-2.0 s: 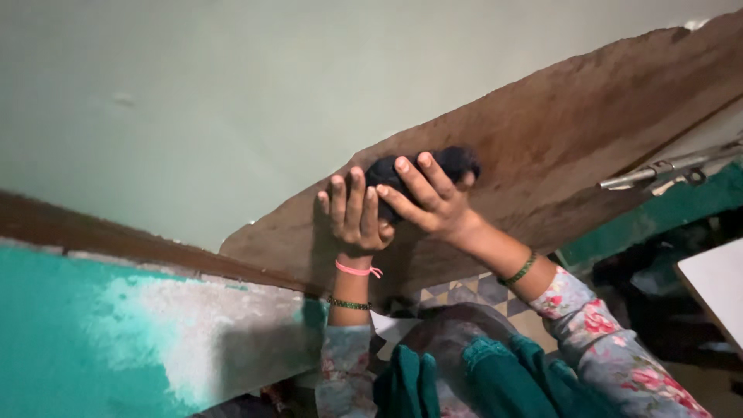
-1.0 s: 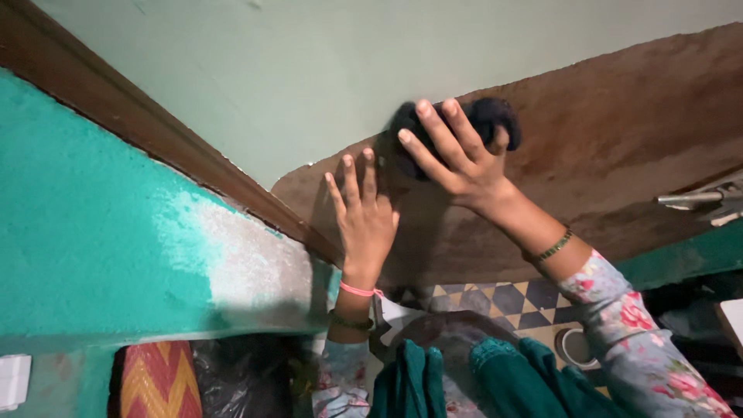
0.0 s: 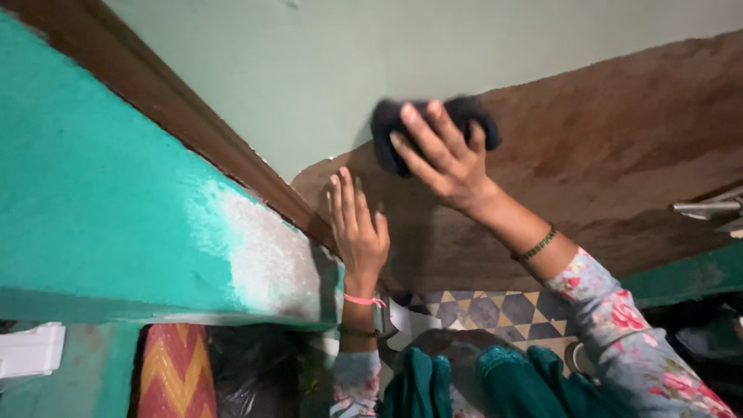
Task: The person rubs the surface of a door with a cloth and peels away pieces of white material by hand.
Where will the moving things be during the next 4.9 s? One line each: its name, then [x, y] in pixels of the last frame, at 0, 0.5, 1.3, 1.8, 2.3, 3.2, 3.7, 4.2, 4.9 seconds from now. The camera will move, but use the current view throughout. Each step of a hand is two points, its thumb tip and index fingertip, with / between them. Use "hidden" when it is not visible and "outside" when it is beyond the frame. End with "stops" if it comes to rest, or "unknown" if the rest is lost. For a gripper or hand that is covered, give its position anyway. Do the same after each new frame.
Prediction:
dark navy cloth: [432, 131] [382, 181] [354, 206] [572, 97] [393, 200] [609, 157] [407, 201] [550, 125] [489, 220]
left hand: [377, 205]/[356, 178] [340, 215]/[312, 192] [314, 234]/[290, 214] [348, 215]/[323, 192] [345, 218]/[322, 192] [393, 206]/[362, 178] [391, 206]/[364, 177] [422, 199]/[408, 168] [511, 183]/[523, 158]
right hand: [412, 153]/[397, 139] [366, 203]/[344, 189] [348, 231]/[329, 218] [513, 133]/[533, 104] [381, 216]/[366, 203] [565, 178]/[598, 154] [394, 219]/[378, 204] [538, 138]/[539, 120] [460, 244]/[453, 235]

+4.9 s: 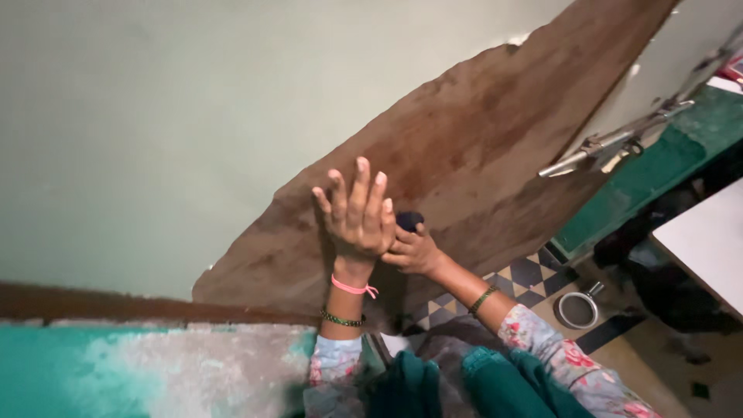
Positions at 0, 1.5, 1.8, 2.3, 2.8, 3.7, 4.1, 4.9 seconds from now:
dark navy cloth: [404, 222] [572, 82] [622, 15] [453, 196] [553, 131] [604, 70] [553, 133] [498, 86]
right hand: [391, 256]/[379, 252] [542, 114]/[592, 60] [579, 48]/outside [424, 216]/[469, 186] [533, 134]/[591, 105] [596, 101]/[646, 53] [554, 154]/[581, 116] [482, 112]/[512, 65]

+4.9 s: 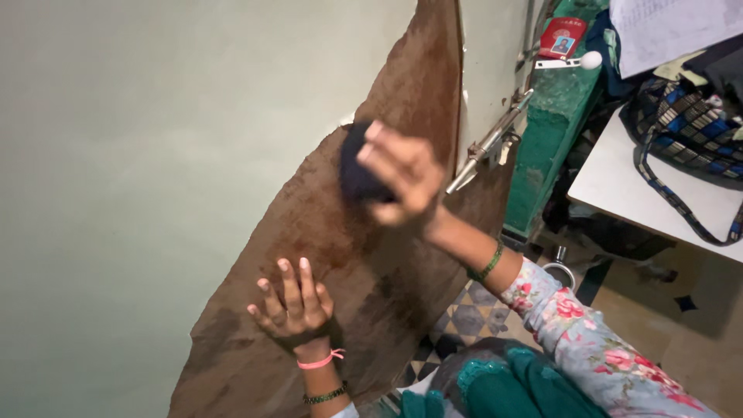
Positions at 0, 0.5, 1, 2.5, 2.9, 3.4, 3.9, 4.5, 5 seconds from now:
dark navy cloth: [367, 165] [452, 38] [345, 203] [352, 174] [290, 267] [400, 123] [455, 56] [360, 267] [386, 196]
left hand: [311, 280]/[302, 258] [308, 281]/[300, 259] [311, 279]/[303, 256] [321, 284]/[314, 262] [310, 299]/[300, 304] [296, 298]/[291, 298] [299, 288]/[295, 287] [303, 289]/[303, 281] [302, 287]/[301, 280]
right hand: [366, 188]/[368, 148] [435, 51]/outside [342, 215]/[347, 181] [338, 194]/[351, 156] [291, 266]/[276, 265] [387, 131]/[399, 105] [446, 60]/[477, 16] [362, 279]/[362, 257] [382, 218]/[389, 185]

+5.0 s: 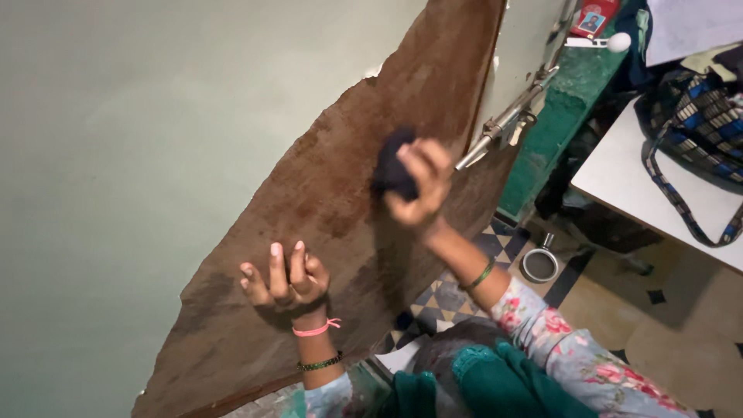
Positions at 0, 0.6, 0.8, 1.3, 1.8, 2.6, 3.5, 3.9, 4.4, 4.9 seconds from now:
dark navy cloth: [397, 166] [443, 82] [441, 79] [334, 259] [326, 195] [295, 240] [231, 339] [234, 274] [205, 366] [234, 271]
left hand: [299, 254]/[299, 246] [298, 255]/[296, 246] [295, 250]/[295, 242] [295, 259]/[294, 244] [292, 262]/[291, 258] [277, 294]/[256, 292] [201, 383]/[181, 387] outside outside outside
right hand: [389, 189]/[402, 155] [432, 96]/[451, 54] [427, 99]/[450, 56] [344, 278]/[327, 255] [313, 220]/[294, 219] [286, 267]/[268, 264] [226, 362]/[205, 364] [251, 301]/[238, 265] [203, 404]/[188, 400] [235, 293]/[214, 288]

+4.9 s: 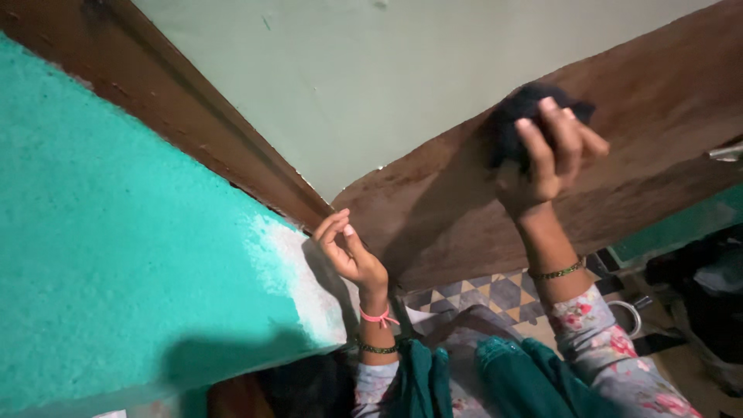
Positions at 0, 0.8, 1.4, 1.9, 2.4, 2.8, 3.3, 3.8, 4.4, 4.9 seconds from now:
dark navy cloth: [532, 125] [403, 216] [506, 173] [429, 209] [542, 173] [421, 214] [632, 150] [481, 167] [513, 159] [705, 78]
left hand: [346, 228]/[343, 220] [346, 231]/[341, 221] [370, 216]/[352, 209] [368, 219]/[353, 208] [377, 217]/[356, 207] [381, 218]/[364, 204] [389, 216]/[376, 204] [399, 212]/[387, 200] [408, 213]/[394, 202] [412, 212]/[399, 199]
right hand: [504, 146]/[504, 128] [393, 236]/[382, 229] [488, 203]/[494, 175] [428, 227]/[418, 222] [527, 201]/[545, 167] [419, 228]/[404, 219] [618, 170]/[647, 136] [481, 182]/[475, 162] [505, 177]/[501, 155] [683, 101]/[722, 60]

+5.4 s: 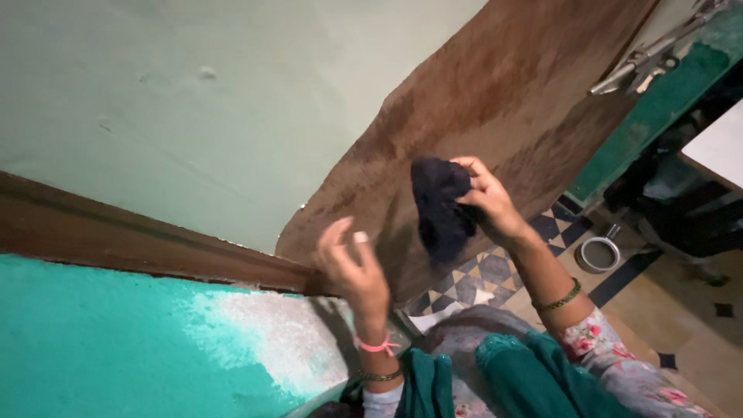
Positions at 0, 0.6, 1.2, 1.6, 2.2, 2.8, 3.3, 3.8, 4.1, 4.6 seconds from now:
dark navy cloth: [442, 206] [419, 219] [553, 67] [364, 209] [529, 111] [357, 235] [501, 147] [582, 120] [635, 109] [547, 147]
left hand: [363, 237]/[352, 225] [416, 230]/[404, 218] [350, 219]/[313, 210] [338, 227]/[299, 217] [346, 216]/[308, 205] [353, 221]/[312, 203] [363, 211]/[313, 201] [352, 208]/[316, 202] [447, 200]/[440, 181] [489, 167]/[492, 140]
right hand: [458, 199]/[446, 166] [428, 243]/[428, 203] [524, 88]/[537, 56] [371, 227]/[359, 216] [506, 131]/[514, 109] [366, 260]/[356, 254] [495, 164]/[482, 159] [564, 139]/[567, 118] [611, 120]/[638, 93] [538, 155]/[556, 132]

